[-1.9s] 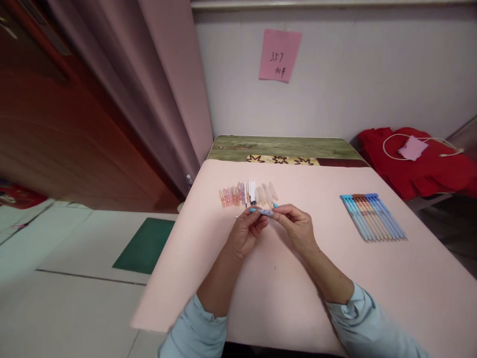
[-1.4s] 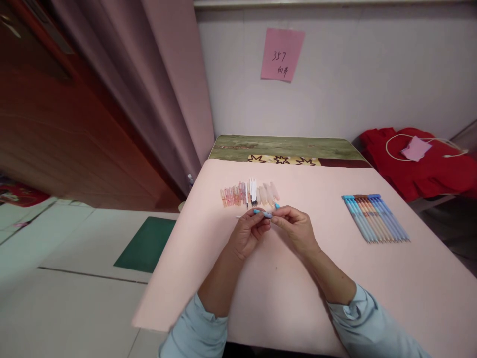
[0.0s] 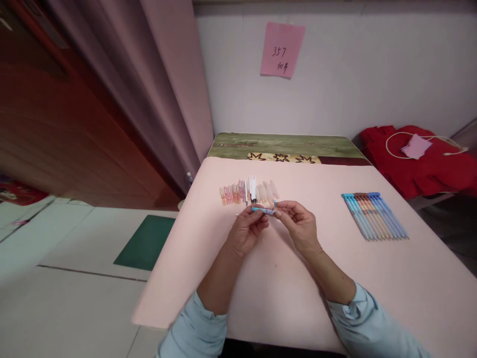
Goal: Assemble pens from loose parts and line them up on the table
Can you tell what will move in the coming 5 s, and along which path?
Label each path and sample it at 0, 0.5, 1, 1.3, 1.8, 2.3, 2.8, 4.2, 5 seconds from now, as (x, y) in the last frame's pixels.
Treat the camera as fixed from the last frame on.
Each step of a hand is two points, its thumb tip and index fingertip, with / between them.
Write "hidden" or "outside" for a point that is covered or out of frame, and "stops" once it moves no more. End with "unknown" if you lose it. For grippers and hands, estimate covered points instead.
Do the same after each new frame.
blue upper pen barrel with clicker: (263, 210) (261, 210) (263, 211) (263, 211) (261, 207) (222, 196) (232, 200) (245, 200) (249, 202)
left hand: (262, 212)/(261, 209) (262, 211)/(260, 208) (263, 212)/(261, 208) (264, 212)/(263, 210) (254, 208)/(256, 206) (219, 199)/(221, 195) (231, 199)/(233, 193) (245, 201)/(244, 199) (250, 202)/(250, 201)
right hand: (276, 213)/(277, 205) (276, 214)/(273, 211) (275, 215)/(273, 213) (276, 216)/(272, 213) (278, 213)/(277, 208) (289, 204)/(287, 204) (288, 168)/(286, 169) (259, 198)/(258, 197) (254, 203)/(260, 204)

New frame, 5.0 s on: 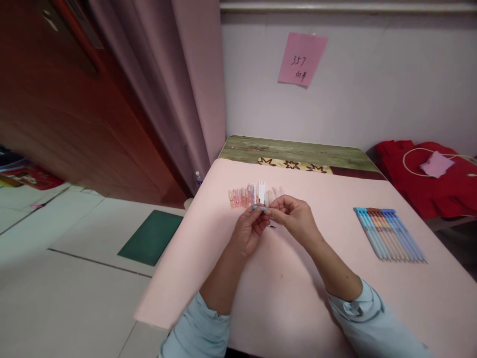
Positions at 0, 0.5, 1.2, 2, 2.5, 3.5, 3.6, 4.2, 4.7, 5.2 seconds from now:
blue upper pen barrel with clicker: (260, 208) (238, 200) (237, 199) (244, 202) stops
white ink refill: (263, 224) (263, 224) (260, 226) (293, 200) (288, 202) (284, 211) (272, 226) (302, 201) (270, 233) (272, 238)
left hand: (261, 208)/(261, 206) (236, 200)/(238, 198) (237, 199)/(240, 196) (244, 201)/(247, 200) (244, 200)/(247, 203) (242, 201)/(245, 202) (242, 201)/(245, 202) (242, 201)/(247, 202) (242, 201)/(245, 202) (239, 203)/(244, 201)
right hand: (266, 210)/(271, 210) (288, 216)/(287, 218) (269, 226)/(271, 229) (300, 211)/(296, 207) (293, 214)/(291, 217) (288, 222)/(287, 223) (282, 229)/(281, 231) (296, 213)/(299, 206) (277, 234)/(280, 235) (284, 222)/(283, 218)

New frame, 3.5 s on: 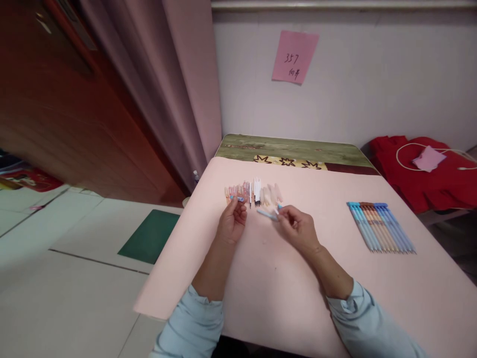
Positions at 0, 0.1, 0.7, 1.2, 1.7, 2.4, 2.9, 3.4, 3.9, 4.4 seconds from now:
blue upper pen barrel with clicker: (238, 200) (239, 199) (240, 200) (238, 200) (237, 200) (241, 199) (260, 207) (265, 211) (267, 213) (258, 207)
white ink refill: (274, 205) (263, 220) (292, 195) (262, 227) (264, 232) stops
left hand: (236, 198)/(239, 198) (236, 197)/(239, 199) (237, 197)/(241, 198) (236, 197)/(240, 198) (234, 200)/(238, 198) (238, 199)/(243, 197) (261, 206)/(262, 210) (269, 211)/(268, 214) (270, 213)/(270, 216) (252, 205)/(256, 204)
right hand: (281, 217)/(280, 218) (276, 224)/(275, 225) (289, 208)/(292, 202) (271, 229)/(274, 230) (277, 217)/(277, 213) (267, 241)/(265, 243) (279, 218)/(278, 219) (278, 220)/(275, 220) (273, 220)/(275, 222) (278, 216)/(278, 215)

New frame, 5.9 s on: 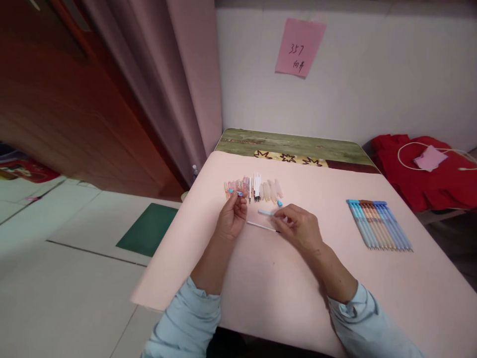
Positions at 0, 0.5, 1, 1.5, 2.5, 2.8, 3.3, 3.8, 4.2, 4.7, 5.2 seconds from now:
blue upper pen barrel with clicker: (238, 194) (244, 194) (241, 195) (234, 192) (246, 196) (245, 195) (249, 197) (250, 197) stops
pale blue lower pen barrel: (268, 214) (268, 214) (268, 214) (283, 209) (279, 211) (276, 205) (280, 212) stops
white ink refill: (262, 227) (277, 198) (265, 204) (257, 199) (259, 203) (260, 200) (262, 204) hidden hidden hidden hidden
left hand: (236, 193)/(240, 192) (243, 195)/(249, 192) (241, 195)/(244, 192) (233, 193)/(237, 189) (245, 197)/(248, 194) (247, 196)/(252, 196) (252, 197)/(254, 198) (256, 198)/(256, 199) (259, 200)/(259, 202) (260, 199)/(261, 201) (263, 201)/(263, 203)
right hand: (275, 219)/(276, 218) (281, 211)/(281, 215) (280, 211)/(277, 208) (288, 214)/(284, 210) (281, 215)/(277, 212) (280, 212)/(277, 210) (282, 214)/(279, 212) (280, 215)/(278, 214) stops

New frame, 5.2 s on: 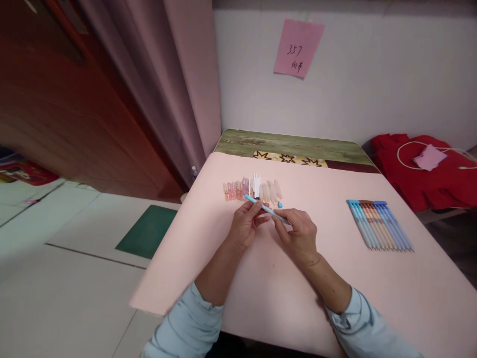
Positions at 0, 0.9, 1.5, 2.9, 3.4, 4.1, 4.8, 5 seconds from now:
right hand: (278, 217)/(275, 214) (271, 221)/(272, 218) (269, 219)/(268, 222) (274, 213)/(268, 227) (273, 215)/(268, 228) (274, 213)/(267, 229) (275, 211)/(268, 227) (272, 216)/(268, 224)

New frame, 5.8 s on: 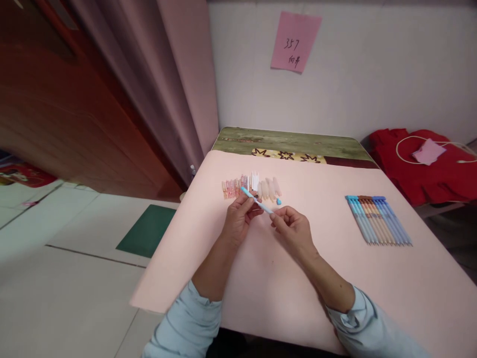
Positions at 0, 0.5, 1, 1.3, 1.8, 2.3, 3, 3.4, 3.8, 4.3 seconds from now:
blue upper pen barrel with clicker: (249, 194) (248, 198) (248, 198) (256, 201) (271, 215) (246, 198) (248, 200) (245, 200) stops
pale blue lower pen barrel: (268, 210) (271, 212) (271, 214) (273, 210) (273, 210) (273, 210) (276, 212) (277, 213) (275, 218) (281, 213)
left hand: (256, 199)/(256, 194) (256, 200)/(255, 201) (258, 200)/(257, 202) (265, 206)/(264, 202) (273, 219)/(278, 210) (256, 200)/(255, 200) (258, 201)/(257, 202) (255, 201)/(253, 202) stops
right hand: (271, 215)/(273, 219) (274, 217)/(275, 220) (273, 216)/(275, 219) (275, 212)/(274, 211) (276, 214)/(272, 207) (275, 213)/(272, 209) (275, 213)/(275, 212) (283, 218)/(277, 216) (281, 222)/(283, 222) (289, 217)/(291, 221)

